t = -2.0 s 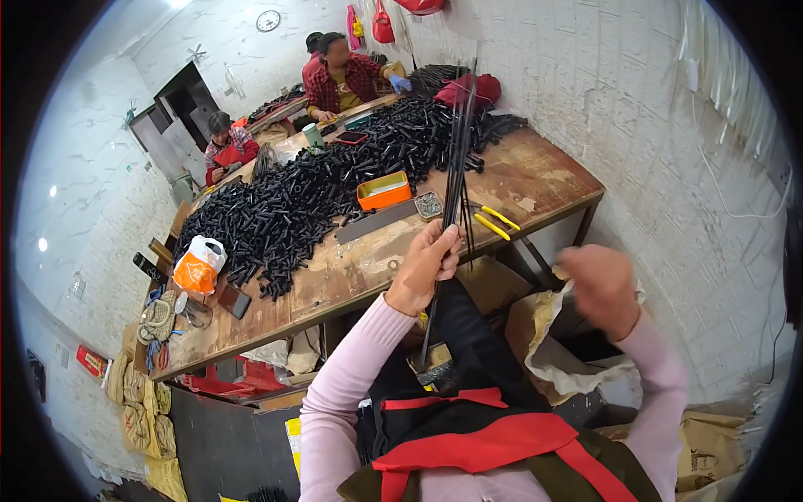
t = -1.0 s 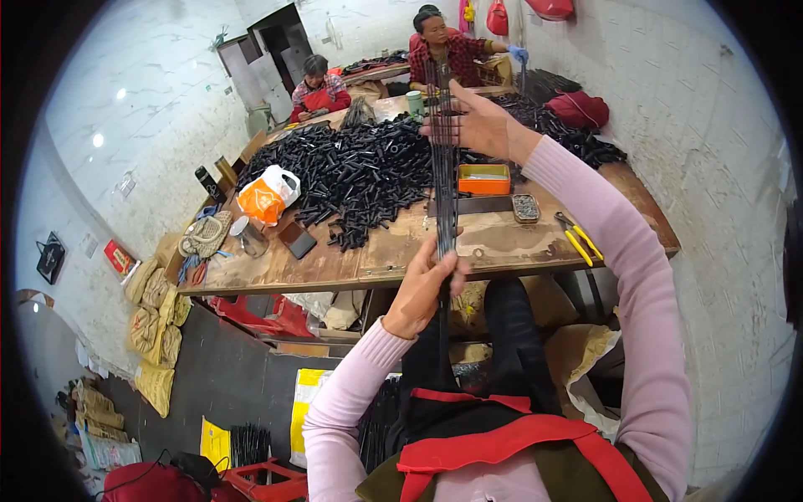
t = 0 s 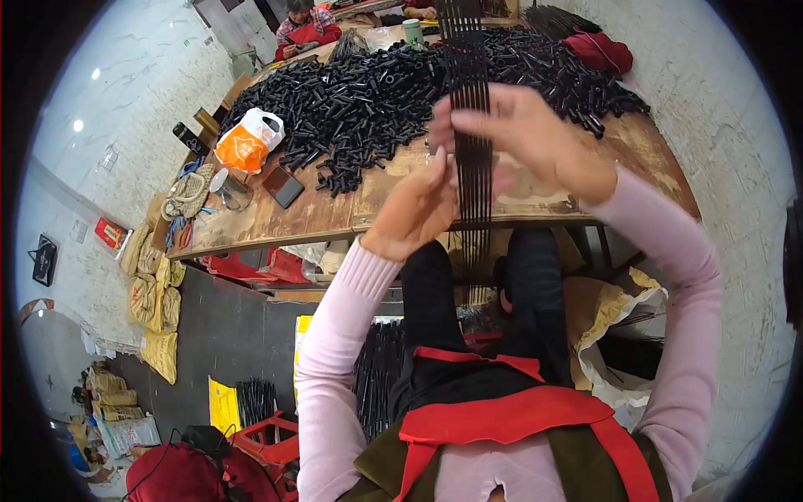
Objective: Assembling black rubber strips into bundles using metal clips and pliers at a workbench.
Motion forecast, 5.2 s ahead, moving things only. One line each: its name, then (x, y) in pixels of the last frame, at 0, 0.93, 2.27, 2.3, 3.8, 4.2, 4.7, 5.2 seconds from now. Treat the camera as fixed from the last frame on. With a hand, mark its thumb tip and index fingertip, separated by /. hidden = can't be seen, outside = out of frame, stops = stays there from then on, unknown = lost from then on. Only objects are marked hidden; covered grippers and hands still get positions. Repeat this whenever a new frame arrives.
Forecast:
bundle of thin black ribs: (473, 157) (470, 180) (466, 155) (466, 155) (466, 175) (466, 176) (470, 190) (475, 192)
thin silver wire: hidden hidden hidden hidden (487, 149) (487, 148) (447, 167) (484, 238)
left hand: (443, 149)/(485, 149) (469, 184)/(475, 170) (479, 180)/(474, 148) (478, 179)/(474, 149) (466, 159)/(470, 146) (471, 162)/(477, 147) (479, 237)/(483, 183) (479, 239)/(494, 190)
right hand: (466, 129)/(447, 123) (471, 231)/(460, 212) (493, 102)/(494, 100) (491, 99)/(492, 96) (512, 157)/(493, 134) (529, 153)/(509, 134) (516, 131)/(510, 129) (499, 113)/(498, 108)

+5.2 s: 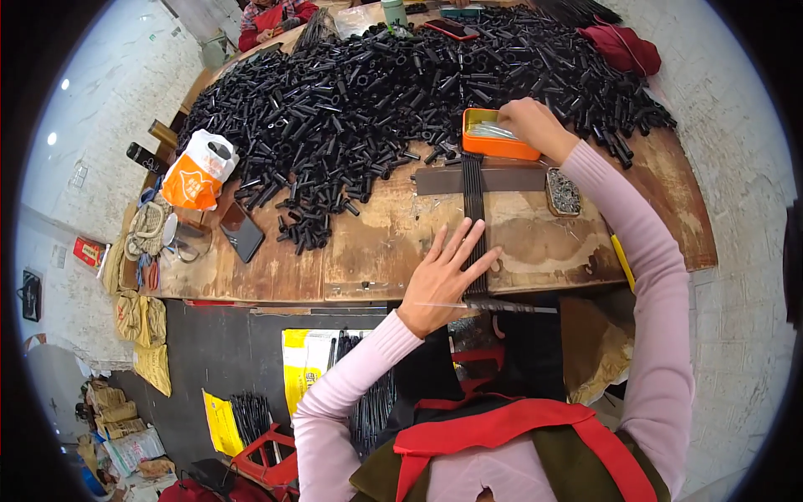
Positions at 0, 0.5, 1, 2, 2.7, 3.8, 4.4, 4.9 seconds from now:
bundle of thin black ribs: (476, 245) (477, 252) (476, 254) (477, 254) (477, 252) (474, 294) stops
thin silver wire: (484, 306) (494, 347) (490, 342) (490, 337) (494, 333) (448, 445) stops
thin silver wire: hidden hidden (489, 159) (472, 163) (466, 161) (462, 173) stops
left hand: (477, 301)/(501, 248) (460, 278)/(502, 249) (457, 278)/(502, 249) (459, 289)/(501, 249) (460, 294)/(498, 249) (454, 295)/(499, 263) (455, 295)/(498, 264) unknown
right hand: (507, 127)/(505, 120) (516, 147)/(511, 141) (511, 168)/(497, 156) (495, 163)/(490, 156) (493, 137)/(490, 131) (516, 173)/(495, 161) (514, 174)/(493, 163) (509, 172)/(494, 163)

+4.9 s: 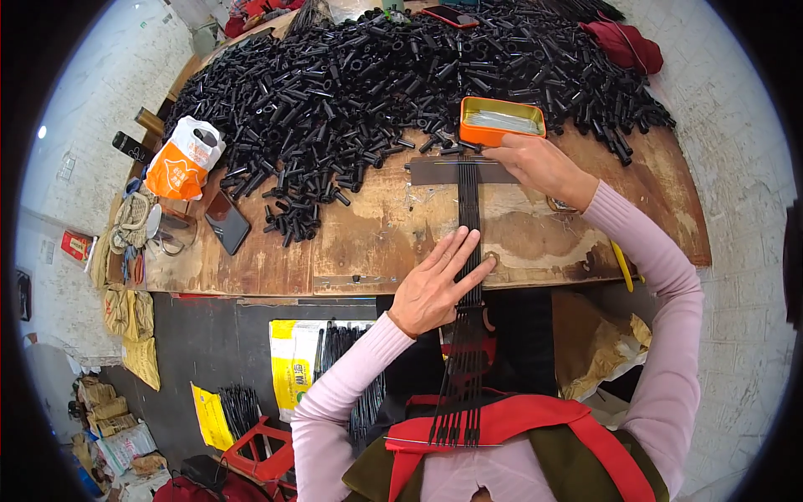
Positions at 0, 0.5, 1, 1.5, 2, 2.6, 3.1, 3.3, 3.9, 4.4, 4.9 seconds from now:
bundle of thin black ribs: (469, 289) (468, 290) (469, 289) (470, 263) (553, 257) (506, 297) (488, 312) (473, 311) (481, 296) stops
thin silver wire: (447, 440) (450, 438) (450, 433) (487, 324) hidden hidden hidden hidden hidden hidden hidden
right hand: (507, 163)/(492, 154) (491, 158)/(486, 151) (499, 156)/(492, 147) (484, 337)/(456, 304) (629, 26)/(574, 53) (493, 308)/(506, 272) (496, 300)/(480, 315) (470, 321)/(460, 331) (480, 307)/(470, 294) (480, 310)/(467, 306) (478, 308)/(470, 300)

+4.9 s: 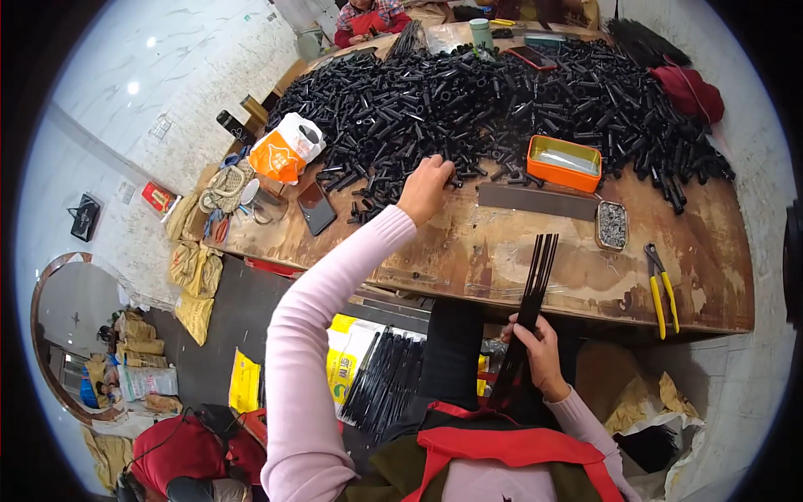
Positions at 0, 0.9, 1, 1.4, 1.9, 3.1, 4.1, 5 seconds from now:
bundle of thin black ribs: (526, 320) (516, 345) (520, 358) (481, 423) stops
black plastic runner sleeve: hidden (527, 253) (532, 291) (408, 322) (414, 337) (417, 346) (424, 347) (417, 359)
small black plastic cap: hidden hidden (567, 317) (429, 307) (441, 326) (453, 335) (458, 338) (460, 342)
left hand: (448, 186)/(449, 174) (551, 285)/(561, 270) (547, 321)/(561, 308) (429, 313)/(438, 301) (437, 331)/(448, 324) (447, 342)/(454, 319) (449, 344)/(463, 330) (450, 357)/(460, 337)
right hand: (517, 327)/(513, 319) (522, 314)/(508, 316) (513, 331)/(505, 330) (475, 383)/(475, 383) (473, 385)/(479, 392) (472, 388)/(472, 387) stops

